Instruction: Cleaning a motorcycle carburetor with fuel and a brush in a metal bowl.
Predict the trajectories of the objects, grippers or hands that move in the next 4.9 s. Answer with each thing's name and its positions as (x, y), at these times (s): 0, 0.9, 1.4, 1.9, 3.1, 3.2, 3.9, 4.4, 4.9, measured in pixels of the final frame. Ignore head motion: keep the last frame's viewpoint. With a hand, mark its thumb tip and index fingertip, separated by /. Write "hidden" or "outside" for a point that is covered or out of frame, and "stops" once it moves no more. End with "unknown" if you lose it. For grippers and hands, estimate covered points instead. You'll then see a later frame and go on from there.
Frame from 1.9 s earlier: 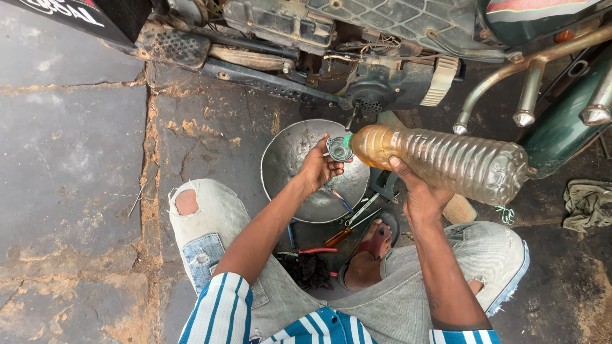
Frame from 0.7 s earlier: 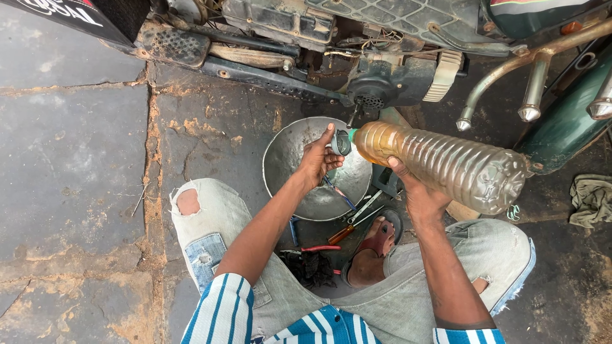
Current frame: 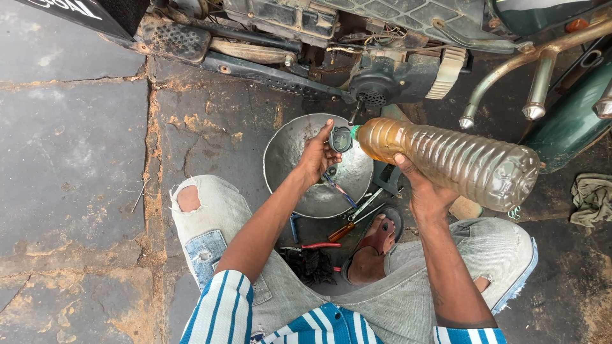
clear plastic fuel bottle with green cap: (447, 161) (448, 161) (445, 161) (444, 163) (486, 144) (488, 145) (469, 155) (464, 155) (460, 158)
small round metal carburetor float bowl: (340, 139) (340, 138) (337, 137) (336, 135) (339, 128) stops
left hand: (330, 121)/(341, 138) (332, 123)/(337, 135) (327, 119)/(334, 138) (330, 119)/(344, 128) (345, 131)/(344, 117) (343, 130)/(345, 116) (330, 114)/(339, 114) (326, 111)/(342, 113) (337, 118)/(339, 110)
right hand: (401, 160)/(430, 142) (403, 159)/(435, 142) (398, 162)/(434, 142) (397, 163)/(434, 143) (464, 143)/(464, 136) (471, 143)/(467, 136) (424, 151)/(472, 138) (421, 153)/(468, 139) (416, 154)/(451, 140)

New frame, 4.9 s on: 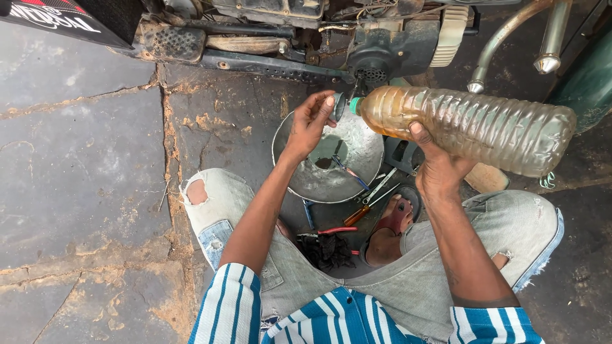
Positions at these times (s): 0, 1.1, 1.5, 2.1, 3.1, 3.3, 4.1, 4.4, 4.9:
clear plastic fuel bottle with green cap: (465, 126) (456, 133) (470, 116) (493, 112) (461, 106) (462, 106) (466, 109) (471, 108) (457, 113)
small round metal carburetor float bowl: (338, 107) (335, 107) (336, 105) (338, 99) (342, 98) (345, 98) (334, 97) (327, 96) (332, 102)
left hand: (332, 101)/(335, 92) (326, 97)/(337, 93) (329, 99)/(339, 93) (336, 102)/(340, 87) (335, 98)/(341, 86) (339, 99)/(342, 86) (324, 92)/(334, 81) (307, 85)/(328, 79) (313, 94)/(331, 90)
right hand: (416, 128)/(455, 108) (407, 135)/(441, 115) (423, 119)/(461, 101) (462, 110)/(469, 104) (434, 105)/(450, 102) (434, 106)/(448, 102) (454, 102)/(445, 104) (450, 103)/(449, 102) (415, 114)/(452, 101)

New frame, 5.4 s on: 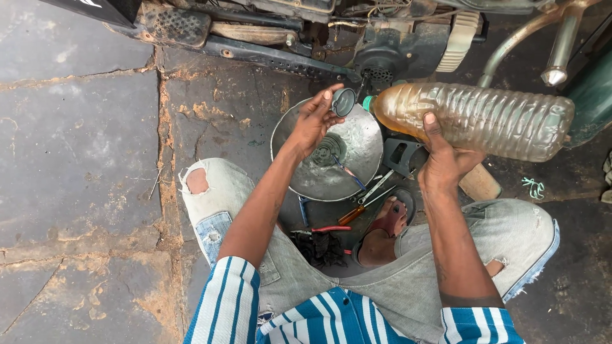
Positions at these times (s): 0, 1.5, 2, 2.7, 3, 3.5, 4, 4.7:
clear plastic fuel bottle with green cap: (471, 118) (464, 128) (466, 125) (466, 127) (462, 126) (510, 131) outside outside
small round metal carburetor float bowl: (344, 102) (347, 105) (347, 107) (345, 105) (347, 110) (353, 122) (406, 161) (472, 187)
left hand: (328, 93)/(342, 87) (325, 94)/(343, 106) (328, 95)/(344, 97) (345, 111)/(343, 93) (351, 124)/(346, 100) (359, 138)/(359, 108) (415, 171)/(426, 146) (487, 193)/(487, 167)
right hand: (429, 118)/(460, 106) (419, 129)/(481, 112) (420, 126)/(476, 107) (470, 118)/(455, 119) (486, 125)/(450, 125) (550, 135)/(486, 128) outside outside

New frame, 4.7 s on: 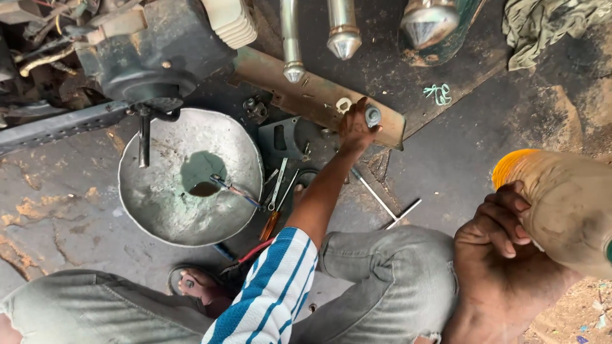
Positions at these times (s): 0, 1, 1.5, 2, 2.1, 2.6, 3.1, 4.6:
clear plastic fuel bottle with green cap: (559, 203) (429, 203) (396, 187) stops
small round metal carburetor float bowl: (372, 117) (353, 93) stops
dark metal carburetor body: (255, 108) (255, 108) (255, 108) (255, 108) (255, 108) (255, 108) (255, 108) (77, 154)
left hand: (379, 129)/(365, 99) (185, 207)/(168, 192) (205, 195)/(191, 186) (196, 201)/(186, 194) (198, 203)/(188, 196) (199, 202)/(190, 197) (202, 206)/(194, 198) (65, 309)/outside
right hand: (603, 230)/(520, 201) (441, 169)/(423, 163) (392, 138)/(376, 137) (249, 109)/(251, 91) (251, 100)/(257, 88) (322, 134)/(322, 116) (255, 101)/(256, 89) (13, 267)/outside

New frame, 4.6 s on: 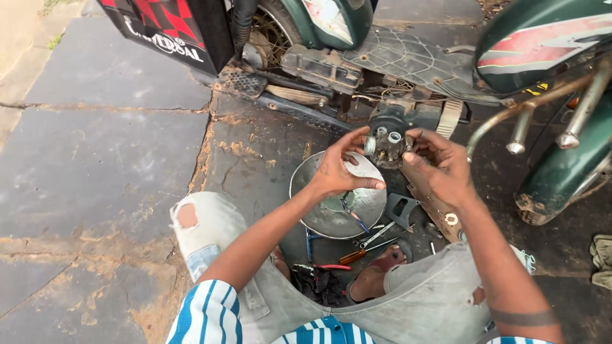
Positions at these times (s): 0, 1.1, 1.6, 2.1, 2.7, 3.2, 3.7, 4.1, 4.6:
dark metal carburetor body: (386, 146) (337, 175) (337, 177) (337, 175) (331, 173) (334, 174) (334, 178) (339, 180) (340, 177)
left hand: (379, 187)/(368, 128) (345, 173)/(338, 149) (331, 153)/(338, 154) (337, 161)/(338, 153) (332, 158)/(332, 152) (335, 163)/(333, 152) (329, 159)/(334, 157) (335, 162)/(339, 156) (331, 157)/(337, 155)
right hand: (404, 159)/(406, 136) (346, 163)/(349, 149) (344, 163)/(347, 156) (344, 161)/(347, 159) (340, 161)/(340, 155) (340, 162)/(341, 160) (341, 163)/(345, 158) (347, 164)/(348, 174) (343, 162)/(344, 154)

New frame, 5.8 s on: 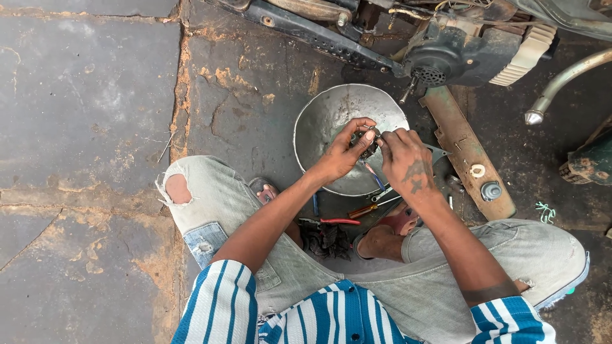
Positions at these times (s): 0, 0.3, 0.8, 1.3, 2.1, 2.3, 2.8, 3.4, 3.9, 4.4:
dark metal carburetor body: (366, 141) (366, 141) (358, 130) (350, 127) (351, 138) (346, 141) (332, 137) (337, 139) (337, 141) (341, 136)
blue and pink toothbrush: (372, 173) (372, 173) (372, 173) (354, 169) (359, 169) (360, 173) (360, 163) (361, 166) (364, 157) (361, 147)
left hand: (372, 135)/(375, 125) (369, 133)/(374, 124) (356, 114)/(358, 116) (339, 106)/(349, 116) (348, 117)/(352, 121) (345, 122)/(349, 127) (321, 120)/(334, 128) (328, 122)/(337, 132) (330, 124)/(335, 133) (330, 125)/(335, 125)
right hand: (382, 144)/(385, 139) (381, 140)/(382, 141) (377, 171)/(384, 165) (358, 181)/(360, 172) (355, 175)/(359, 165) (359, 180)/(362, 170) (361, 174)/(363, 169) (364, 175)/(367, 173) (368, 166)/(370, 155) (361, 155)/(366, 145)

